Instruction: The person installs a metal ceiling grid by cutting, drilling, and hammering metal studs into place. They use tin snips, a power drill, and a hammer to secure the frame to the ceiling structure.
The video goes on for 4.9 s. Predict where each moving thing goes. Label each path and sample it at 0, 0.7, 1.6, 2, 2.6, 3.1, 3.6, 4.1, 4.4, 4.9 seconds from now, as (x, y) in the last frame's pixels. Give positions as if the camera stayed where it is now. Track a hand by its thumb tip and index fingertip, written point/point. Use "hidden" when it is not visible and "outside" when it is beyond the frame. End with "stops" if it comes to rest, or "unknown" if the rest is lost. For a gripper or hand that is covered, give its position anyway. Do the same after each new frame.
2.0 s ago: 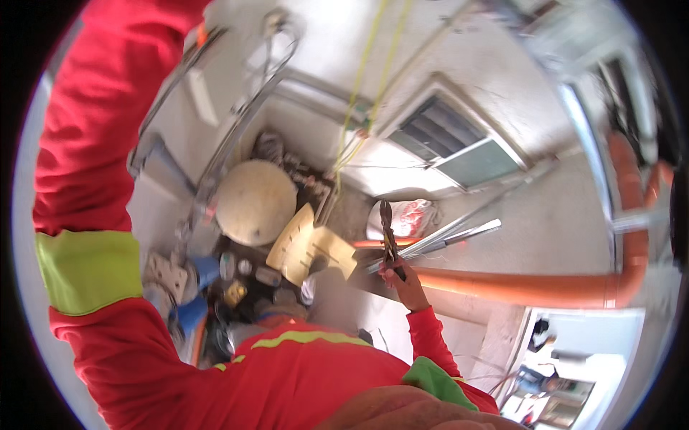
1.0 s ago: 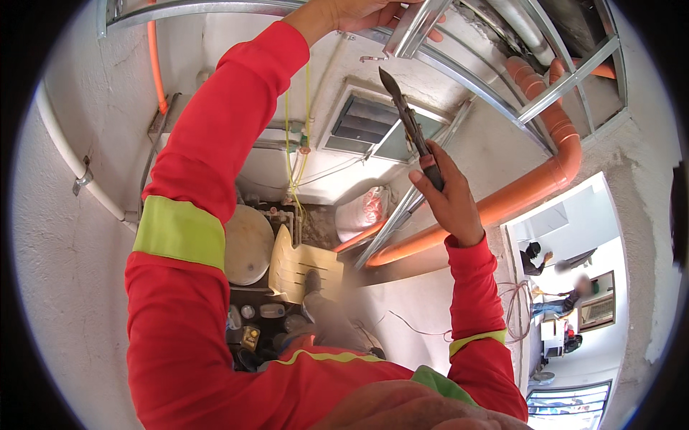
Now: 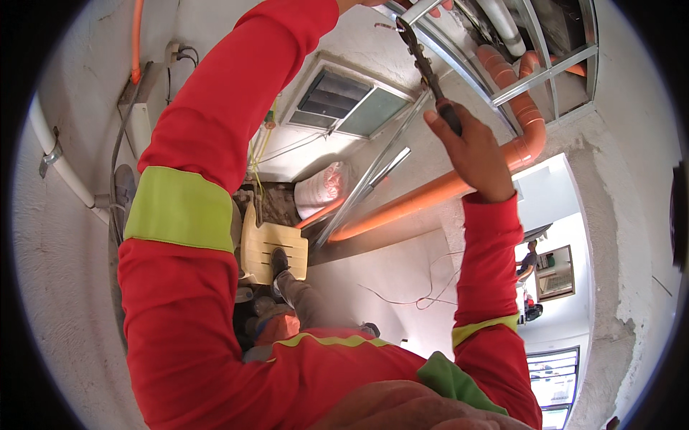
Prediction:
tin snips with red and black handles: (428, 73) (431, 67) (432, 75) (408, 101) (321, 266) (308, 264) (308, 266) (304, 264) (309, 266) (314, 269)
short silver metal stud: (422, 9) (412, 10) hidden hidden (423, 20) (433, 18) (429, 9) outside outside outside
left hand: outside outside outside outside (414, 6)/outside (431, 2)/outside outside outside outside (360, 25)/outside
right hand: (430, 114)/(443, 110) (430, 118)/(443, 105) (428, 107)/(447, 124) (420, 130)/(433, 132) (330, 288)/(338, 284) (313, 282)/(321, 281) (313, 287)/(320, 287) (311, 286)/(319, 284) (313, 288)/(320, 287) (316, 292)/(320, 293)

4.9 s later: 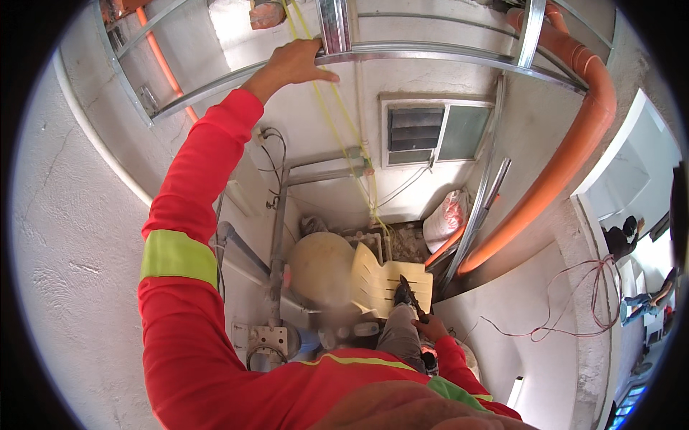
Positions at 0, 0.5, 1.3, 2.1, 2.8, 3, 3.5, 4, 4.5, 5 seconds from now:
tin snips with red and black handles: (413, 300) (412, 299) (520, 186) (539, 158) (543, 164) (539, 159) (583, 226) (587, 222) (597, 222) (597, 222)
short silver metal stud: (532, 30) (532, 30) (532, 30) (529, 36) (526, 13) (521, 25) (476, 11) (424, 13) (424, 13) hidden
left hand: (335, 75)/(321, 50) (324, 69)/(314, 53) (530, 49)/(517, 35) (545, 43)/(535, 54) (541, 50)/(533, 62) (534, 49)/(531, 64) (520, 52)/(518, 54) (483, 14)/(478, 0) (458, 206)/(462, 203) (439, 207)/(437, 207)
right hand: (410, 322)/(420, 324) (410, 320)/(420, 322) (502, 201)/(505, 197) (522, 173)/(526, 169) (524, 176)/(527, 176) (522, 171)/(524, 169) (567, 236)/(584, 240) (577, 241)/(598, 229) (533, 221)/(546, 217) (440, 369)/(437, 370)

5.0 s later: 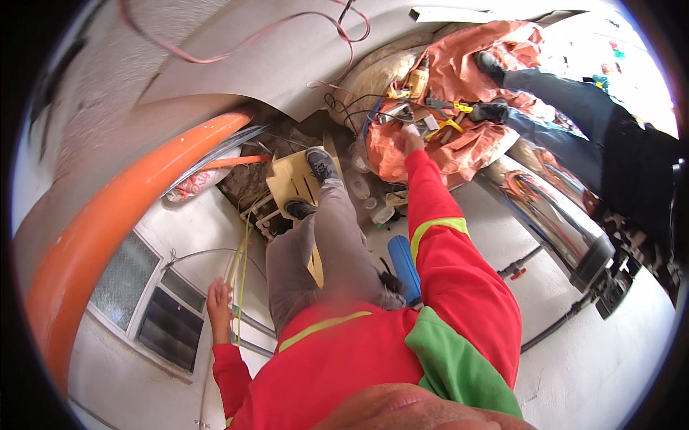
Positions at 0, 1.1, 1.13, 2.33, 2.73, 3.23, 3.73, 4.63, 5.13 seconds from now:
yellow corded power drill: (417, 84) (386, 138) (381, 135) hidden hidden hidden hidden hidden hidden
left hand: (226, 287)/(224, 279) (424, 226)/(409, 167) (434, 246)/(418, 176) unknown
right hand: (400, 127)/(400, 125) (400, 263)/(391, 240) (393, 272)/(384, 246) unknown

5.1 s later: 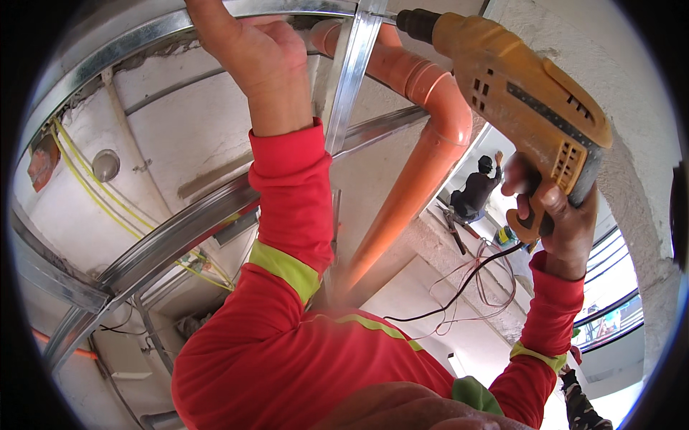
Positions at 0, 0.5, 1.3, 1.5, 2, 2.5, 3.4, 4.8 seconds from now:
yellow corded power drill: (522, 102) (514, 104) (553, 159) (532, 217) (398, 248) (388, 245) (384, 248) (379, 235)
short silver metal stud: (353, 67) (353, 67) (353, 67) (353, 67) (341, 111) (342, 115) (342, 116) (339, 121)
left hand: outside outside/(208, 5) (169, 5)/outside (251, 39)/(236, 26) (347, 75)/(350, 86) (348, 75)/(346, 90) (352, 76)/(349, 90) (358, 78)/(356, 95)
right hand: (543, 193)/(533, 152) (534, 184)/(522, 145) (566, 235)/(544, 186) (531, 276)/(511, 236) (410, 294)/(401, 265) (399, 292)/(397, 268) (387, 300)/(396, 267) (387, 295)/(406, 247)

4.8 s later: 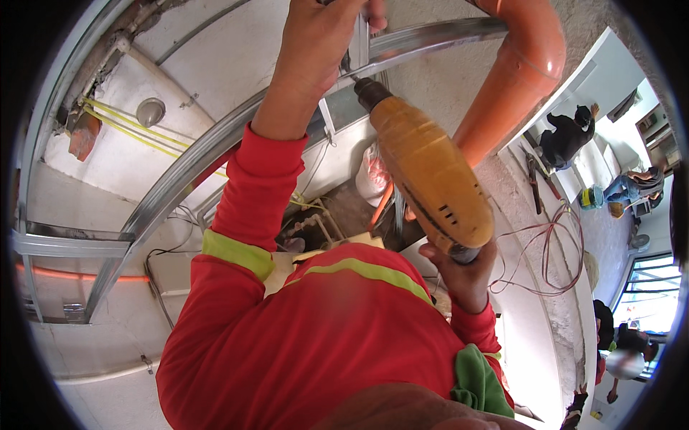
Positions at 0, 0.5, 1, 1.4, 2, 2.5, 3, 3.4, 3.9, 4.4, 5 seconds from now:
tin snips with red and black handles: (536, 180) (536, 180) (536, 180) (536, 180) (536, 180) (536, 180) (536, 180) (536, 180) (536, 180) (537, 177) (453, 168)
yellow corded power drill: (431, 175) (474, 222) (490, 218) (448, 240) (433, 348) (443, 337) (440, 332) (459, 328) hidden hidden hidden
short silver metal stud: (353, 27) (348, 22) (339, 12) (331, 7) stops
left hand: outside outside outside (351, 60)/(302, 5) (436, 143)/(431, 136) (462, 117)/(455, 85) (466, 105)/(452, 79) (441, 114)/(435, 93) (442, 163)/(441, 132) (313, 227)/(324, 189) (369, 11)/(371, 33)
right hand: (418, 257)/(461, 197) (453, 291)/(481, 235) (486, 281)/(493, 228) (454, 288)/(483, 242) (423, 356)/(421, 349) (438, 342)/(442, 334) (433, 336)/(437, 327) (441, 317)/(441, 315) (523, 192)/(552, 171) (534, 198)/(551, 185) (428, 196)/(438, 177)

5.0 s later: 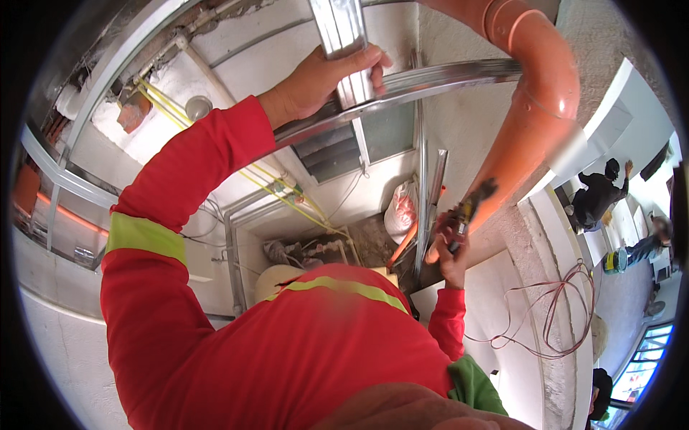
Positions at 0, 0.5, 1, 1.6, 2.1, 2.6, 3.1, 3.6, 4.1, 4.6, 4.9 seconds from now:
tin snips with red and black handles: (466, 213) (437, 186) (444, 176) (460, 190) (480, 217) (470, 210) (501, 171) (486, 169) (479, 173) (487, 167) (492, 163)
short silver metal stud: (344, 45) (331, 31) (322, 39) (364, 24) (378, 15) (387, 83) (401, 108) (404, 121) (406, 128) (410, 126) (412, 131)
left hand: (377, 50)/(382, 70) (367, 48)/(363, 79) (348, 61)/(339, 84) (379, 78)/(368, 105) (355, 25)/(414, 46) (358, 19)/(406, 36) (333, 15)/(411, 28) (307, 18)/(412, 15) (302, 20)/(416, 13) (312, 18)/(419, 21) (315, 15)/(423, 24)
right hand: (438, 236)/(451, 220) (422, 216)/(440, 183) (427, 204)/(445, 171) (439, 223)/(451, 199) (455, 246)/(469, 223) (495, 237)/(499, 197) (546, 192)/(537, 143) (529, 196)/(507, 142) (520, 199)/(488, 150) (527, 183)/(503, 151) (534, 175)/(514, 143)

